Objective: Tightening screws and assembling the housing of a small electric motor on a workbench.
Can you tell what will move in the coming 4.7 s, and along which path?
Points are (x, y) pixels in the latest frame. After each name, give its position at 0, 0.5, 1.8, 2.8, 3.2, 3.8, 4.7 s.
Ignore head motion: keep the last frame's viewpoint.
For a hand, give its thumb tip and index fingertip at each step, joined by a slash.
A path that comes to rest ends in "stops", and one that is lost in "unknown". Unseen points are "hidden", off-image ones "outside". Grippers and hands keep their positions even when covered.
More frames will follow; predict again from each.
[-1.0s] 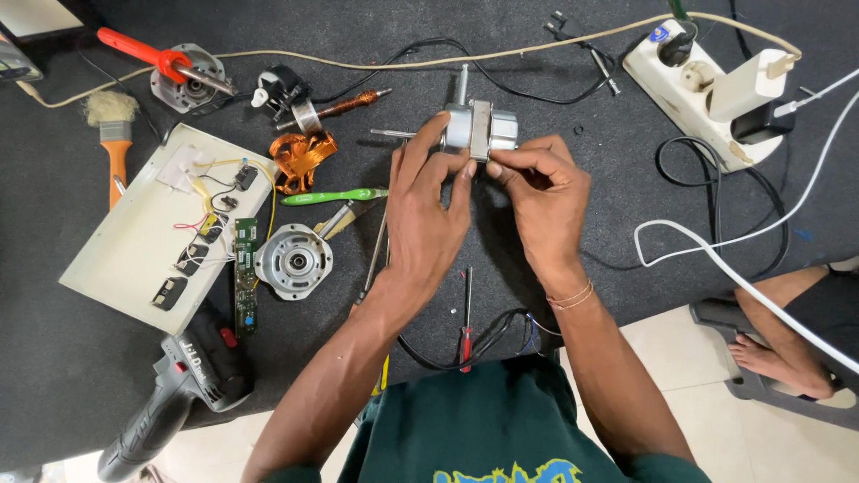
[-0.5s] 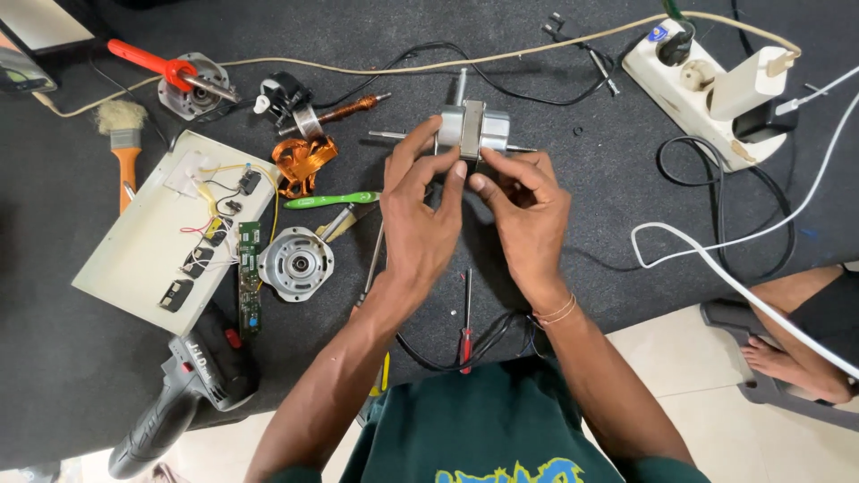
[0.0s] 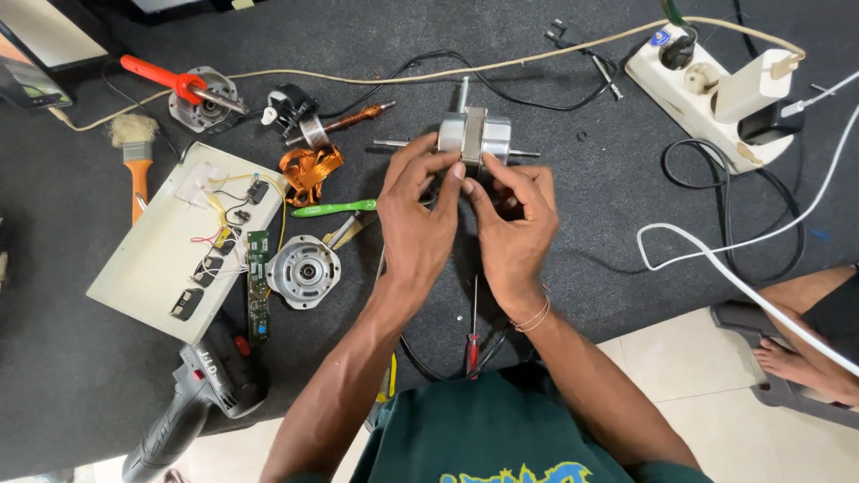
small metal nut: hidden hidden (511, 166) (517, 176) (512, 179) (510, 182) (499, 192)
left hand: (458, 166)/(456, 155) (455, 171)/(459, 155) (462, 167)/(463, 156) (462, 170)/(461, 159) (465, 163)/(462, 161) (452, 158)/(449, 156) (386, 235)/(386, 220)
right hand: (462, 179)/(486, 153) (465, 184)/(489, 153) (511, 172)/(515, 158) (517, 185)/(519, 175) (514, 187)/(515, 177) (514, 189)/(516, 180) (504, 200)/(511, 187)

